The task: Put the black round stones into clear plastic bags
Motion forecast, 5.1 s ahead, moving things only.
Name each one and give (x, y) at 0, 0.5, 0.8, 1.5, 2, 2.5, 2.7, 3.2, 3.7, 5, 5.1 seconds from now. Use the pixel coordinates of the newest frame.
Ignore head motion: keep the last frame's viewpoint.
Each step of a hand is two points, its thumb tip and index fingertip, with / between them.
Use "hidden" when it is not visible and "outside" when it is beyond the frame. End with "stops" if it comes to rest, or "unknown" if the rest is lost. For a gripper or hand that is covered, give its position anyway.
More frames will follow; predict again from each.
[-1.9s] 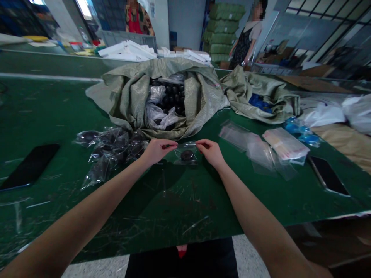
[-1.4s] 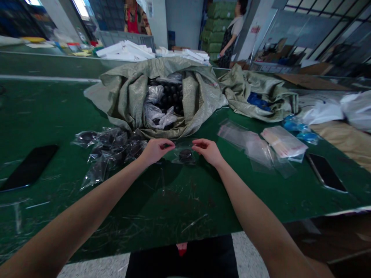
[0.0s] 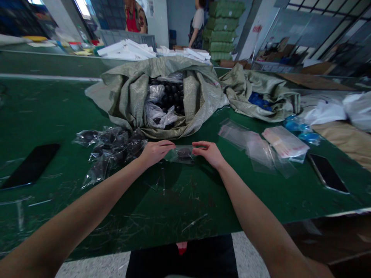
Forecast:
left hand: (170, 149)/(176, 148) (173, 147)/(174, 143) (177, 151)/(175, 153) (176, 153)/(171, 151) (175, 153)/(171, 150) (177, 153)/(173, 155) (176, 154)/(172, 155) (178, 152)/(174, 152) (179, 149)/(175, 150) (187, 151)/(182, 151) (185, 152)/(183, 150)

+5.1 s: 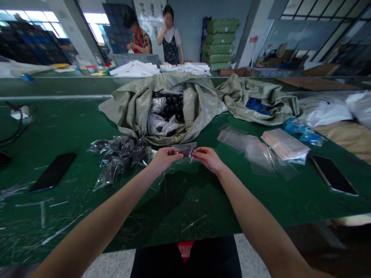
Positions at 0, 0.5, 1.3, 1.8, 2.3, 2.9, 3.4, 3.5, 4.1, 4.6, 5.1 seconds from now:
clear bag containing a black stone: (185, 152) (184, 151) (178, 154) (124, 148) hidden hidden hidden hidden hidden hidden hidden
black round stone: hidden hidden hidden hidden hidden hidden (185, 136) (184, 148) (177, 163) (191, 151) (209, 155)
clear plastic bag: hidden hidden hidden hidden hidden (247, 144) (239, 134) (238, 135) (198, 157) (195, 162) (196, 155)
left hand: (184, 156)/(182, 154) (178, 155)/(179, 150) (174, 155)/(171, 153) (125, 150)/(128, 150) (176, 131)/(176, 132) (183, 108)/(178, 108) (188, 140)/(184, 132) (189, 154)/(185, 145) (182, 177)/(182, 156) (193, 160)/(191, 144) (192, 155)/(189, 153)
right hand: (193, 153)/(193, 153) (195, 152)/(195, 151) (188, 154)/(187, 155) (189, 150)/(189, 153) (228, 143)/(232, 140) (236, 144)/(234, 146) (243, 134)/(240, 135) (241, 132)/(239, 134) (203, 149)/(203, 152) (191, 151)/(189, 147) (208, 155)/(204, 148)

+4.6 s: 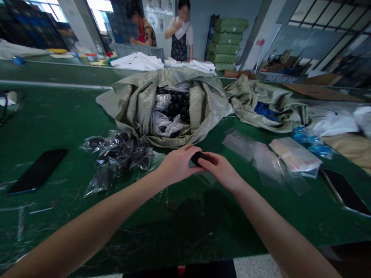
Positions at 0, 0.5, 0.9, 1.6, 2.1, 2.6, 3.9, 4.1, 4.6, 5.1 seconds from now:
black round stone: (199, 158) (218, 163) (217, 156) (215, 157) (214, 159) (216, 160) (214, 162) (214, 162) (216, 164) (219, 170)
clear plastic bag: (203, 171) (203, 162) (206, 157) (197, 150) (200, 146) (204, 149) (201, 156) (203, 159) (207, 153) (212, 149)
left hand: (201, 169)/(200, 150) (197, 160)/(194, 158) (201, 154)/(201, 150) (203, 152)/(196, 139) (201, 150)/(198, 146) (202, 152)/(202, 152) (203, 155)/(199, 153) (204, 156)/(200, 154) (198, 156)/(199, 157) (197, 158)/(196, 162)
right hand: (201, 159)/(198, 154) (217, 163)/(213, 155) (206, 152)/(209, 155) (204, 153)/(207, 154) (203, 155)/(209, 154) (206, 155)/(209, 154) (204, 158)/(200, 157) (204, 159)/(200, 157) (208, 159)/(208, 160) (210, 161)/(209, 161)

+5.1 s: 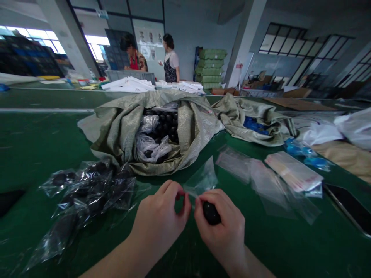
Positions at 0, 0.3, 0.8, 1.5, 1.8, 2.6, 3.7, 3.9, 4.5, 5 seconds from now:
black round stone: (211, 213) (201, 217) (202, 211) (228, 215) (231, 213) (211, 207) (198, 191) (198, 194) (195, 202) (192, 205)
clear plastic bag: (201, 181) (200, 179) (181, 187) (200, 199) (203, 209) (183, 234) (179, 223) (179, 231) (179, 232) (176, 231)
left hand: (184, 195)/(182, 199) (185, 190)/(181, 196) (173, 184)/(170, 183) (187, 216)/(199, 203) (185, 218)/(199, 207) (181, 215)/(185, 214) (185, 201)/(187, 203) (187, 202)/(190, 204) (188, 203)/(190, 206) (189, 199)/(194, 193)
right hand: (200, 200)/(198, 201) (192, 208)/(189, 210) (194, 200)/(191, 201) (210, 205)/(207, 210) (214, 205)/(212, 210) (200, 213)/(200, 199) (203, 197)/(200, 185) (201, 199)/(198, 189) (199, 205)/(195, 196) (196, 209)/(191, 197)

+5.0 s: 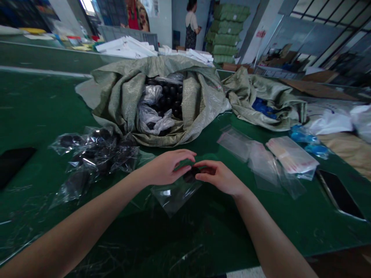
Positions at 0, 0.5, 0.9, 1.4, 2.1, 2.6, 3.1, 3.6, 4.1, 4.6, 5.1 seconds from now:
black round stone: (192, 174) (189, 174) (183, 178) (187, 165) (183, 166) (182, 162) (169, 166) (174, 159) (171, 163) (167, 159) (182, 160)
clear plastic bag: (176, 192) (174, 189) (174, 180) (182, 165) (183, 164) (181, 157) (176, 161) (177, 154) (173, 157) (171, 153) (184, 155)
left hand: (190, 168)/(195, 163) (189, 163)/(189, 167) (192, 158)/(191, 164) (189, 156)/(180, 156) (183, 157)/(181, 167) (179, 152)/(174, 161) (173, 144)/(172, 152) (174, 146)/(172, 156) (174, 147)/(171, 147) (167, 144)/(164, 144) (178, 147)/(174, 149)
right hand: (195, 177)/(191, 167) (192, 181)/(186, 170) (188, 182)/(181, 171) (189, 169)/(186, 158) (186, 164)/(187, 158) (196, 150)/(195, 137) (191, 147)/(194, 135) (184, 141)/(184, 133) (181, 147)/(175, 136) (189, 142)/(181, 131) (199, 148)/(191, 133)

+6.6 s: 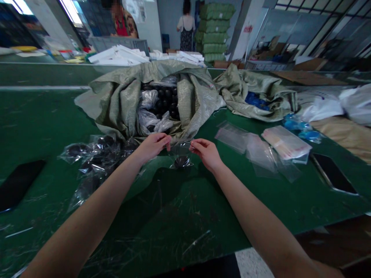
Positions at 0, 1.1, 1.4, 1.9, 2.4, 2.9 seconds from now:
black round stone: (182, 161) (180, 164) (180, 163) (183, 159) (182, 155) (183, 153)
clear plastic bag: (181, 155) (181, 162) (180, 158) (183, 153) (183, 148) (183, 148)
left hand: (171, 137)/(169, 148) (181, 148)/(181, 148) (167, 132)/(168, 134) (150, 125)/(146, 128) (177, 147)/(177, 148) (175, 146)/(175, 147)
right hand: (191, 142)/(192, 143) (185, 150)/(179, 150) (188, 145)/(187, 146) (195, 140)/(195, 141) (193, 143)/(195, 139) (192, 145)/(192, 146)

